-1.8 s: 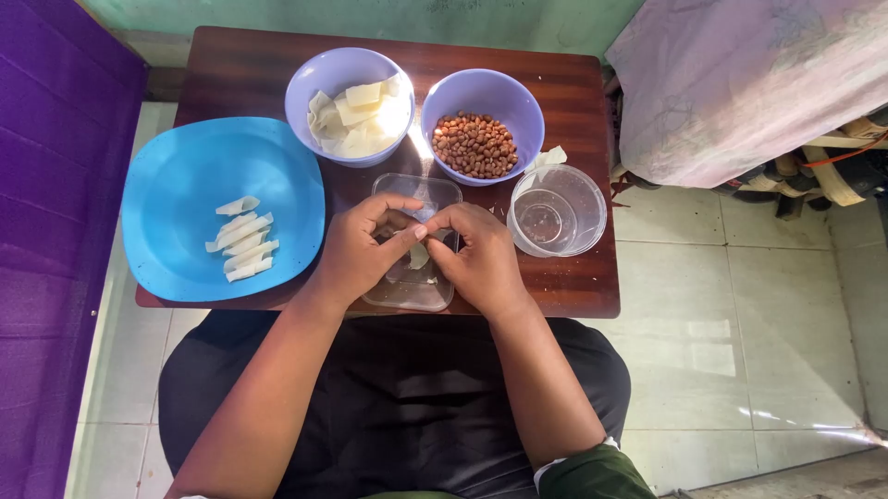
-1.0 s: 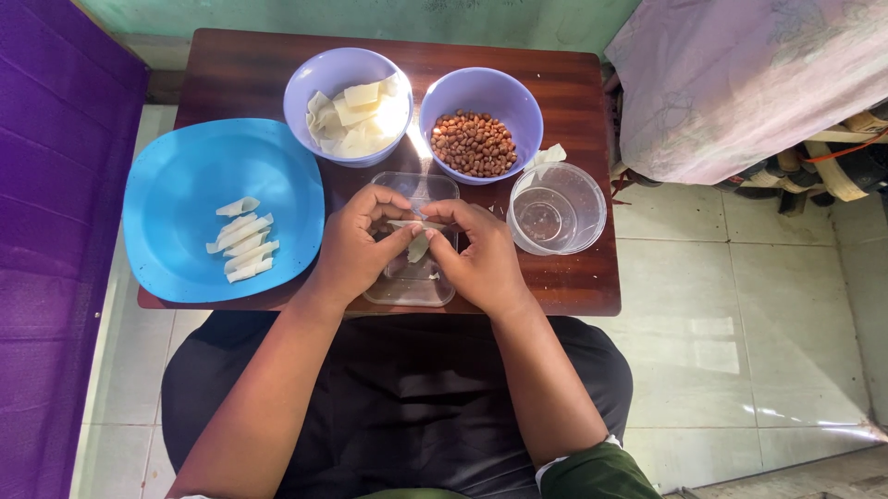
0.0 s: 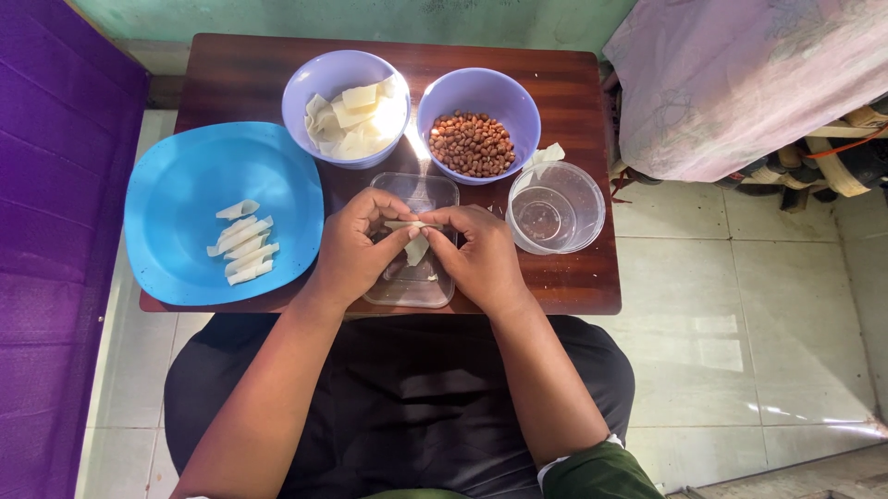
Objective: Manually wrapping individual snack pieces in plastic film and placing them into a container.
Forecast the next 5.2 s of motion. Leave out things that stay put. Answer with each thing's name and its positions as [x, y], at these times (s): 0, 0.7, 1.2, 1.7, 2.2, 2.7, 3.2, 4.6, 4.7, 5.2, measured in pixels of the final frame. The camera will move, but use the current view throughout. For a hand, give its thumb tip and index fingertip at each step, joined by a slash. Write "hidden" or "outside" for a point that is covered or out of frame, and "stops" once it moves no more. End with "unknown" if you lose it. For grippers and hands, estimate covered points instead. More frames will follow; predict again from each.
left hand: [415, 235]/[407, 217] [415, 233]/[412, 219] [413, 237]/[412, 217] [413, 234]/[406, 199] [412, 238]/[407, 196] [413, 240]/[411, 200] [413, 239]/[412, 202] [420, 238]/[414, 212] stops

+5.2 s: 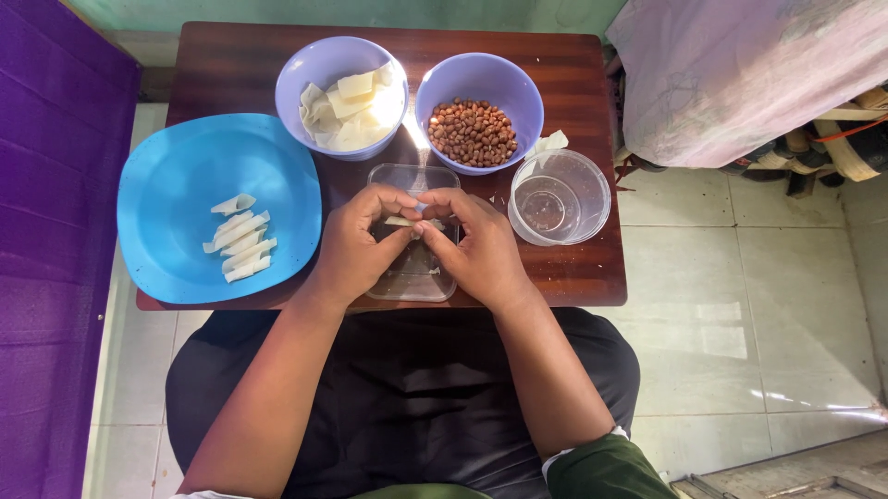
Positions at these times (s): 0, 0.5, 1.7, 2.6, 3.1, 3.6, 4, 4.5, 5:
right hand: [417, 225]/[418, 200] [416, 227]/[415, 199] [419, 230]/[417, 218] stops

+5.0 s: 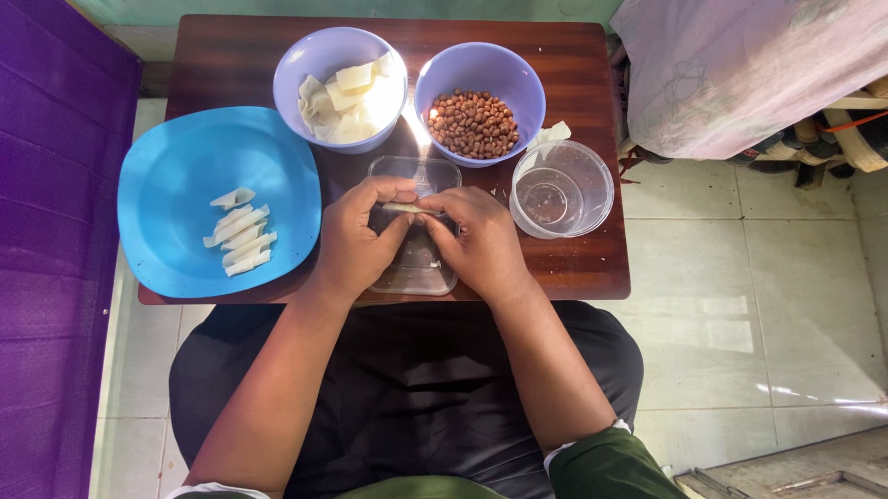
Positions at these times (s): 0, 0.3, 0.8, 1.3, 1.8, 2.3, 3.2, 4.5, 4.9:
tightly rolled pastry wrapper: [409, 208] [413, 209] [425, 200] [421, 198] [415, 202] [404, 204] [408, 208] [419, 209] [422, 213]
right hand: [424, 216]/[417, 208] [424, 213]/[418, 205] [428, 208]/[430, 184] [426, 208]/[430, 185] [426, 210]/[424, 192] [421, 219]/[415, 200] [418, 221]/[415, 189] [429, 221]/[420, 207] [427, 227]/[422, 212]

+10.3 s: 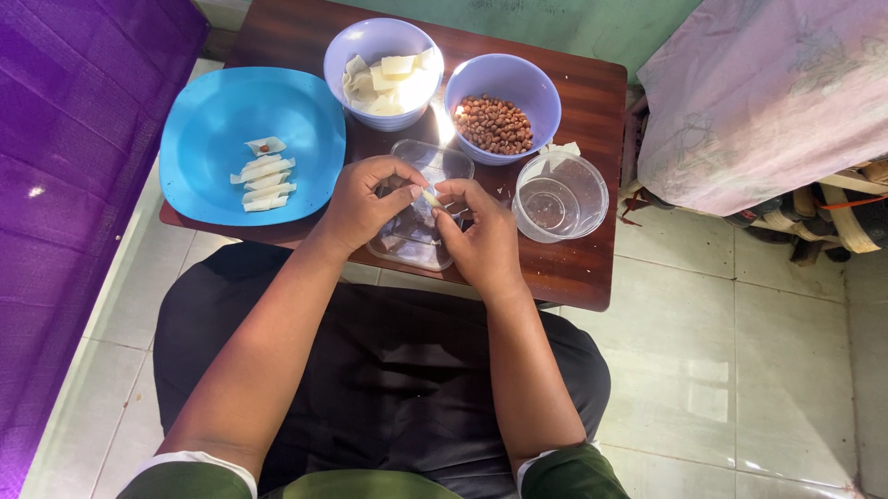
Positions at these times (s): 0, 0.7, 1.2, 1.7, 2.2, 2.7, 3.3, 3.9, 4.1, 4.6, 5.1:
tightly rolled pastry wrapper: [429, 197] [430, 197] [432, 197] [431, 196] [431, 195] [432, 191] [432, 194] [433, 190] [431, 185] [416, 211] [400, 212]
left hand: [416, 190]/[422, 185] [419, 189]/[422, 184] [421, 191]/[422, 186] [419, 190]/[420, 185] [420, 189]/[421, 185] [421, 192]/[425, 173] [427, 207]/[427, 186] [424, 196]/[428, 190] [407, 184]/[422, 168] [411, 223]/[417, 171] [415, 227]/[417, 196]
right hand: [434, 214]/[437, 192] [433, 214]/[436, 191] [435, 214]/[438, 191] [435, 213]/[437, 191] [437, 211]/[440, 189] [436, 209]/[441, 187] [436, 210]/[440, 188] [434, 206]/[440, 185] [434, 204]/[444, 187] [420, 229]/[432, 207] [408, 223]/[406, 205]

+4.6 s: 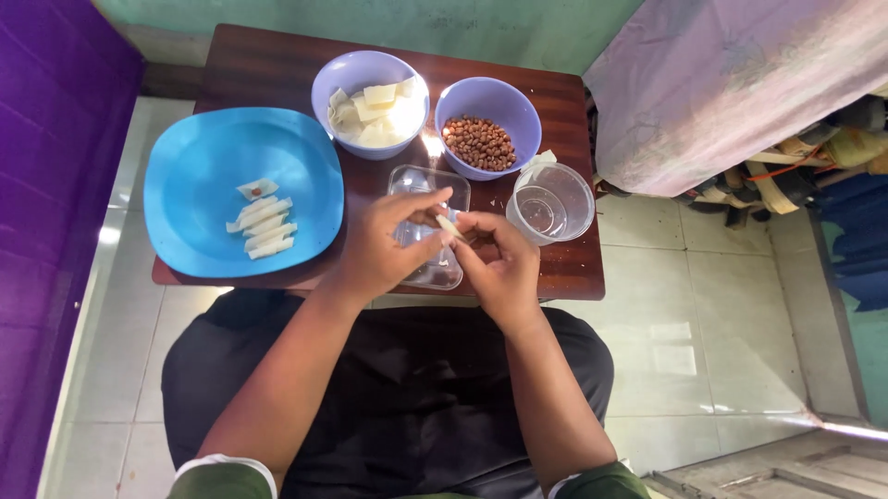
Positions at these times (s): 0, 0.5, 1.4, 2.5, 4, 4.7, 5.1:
tightly rolled pastry wrapper: [447, 226] [431, 229] [383, 185] [263, 167] [277, 165] [256, 186] [253, 192]
loosely folded pastry wrapper with peanut: [257, 189] [257, 189] [257, 189] [257, 189] [272, 184] [225, 171] [232, 175]
left hand: [449, 238]/[449, 191] [444, 241]/[442, 212] [356, 185]/[366, 161] [232, 183]/[245, 174] [251, 184]/[260, 176] [212, 178]/[214, 170] [219, 181]/[223, 176]
right hand: [447, 242]/[458, 220] [438, 238]/[440, 222] [399, 208]/[404, 186] [286, 163]/[266, 162] [294, 163]/[274, 160] [285, 180]/[261, 182] [277, 182]/[256, 183]

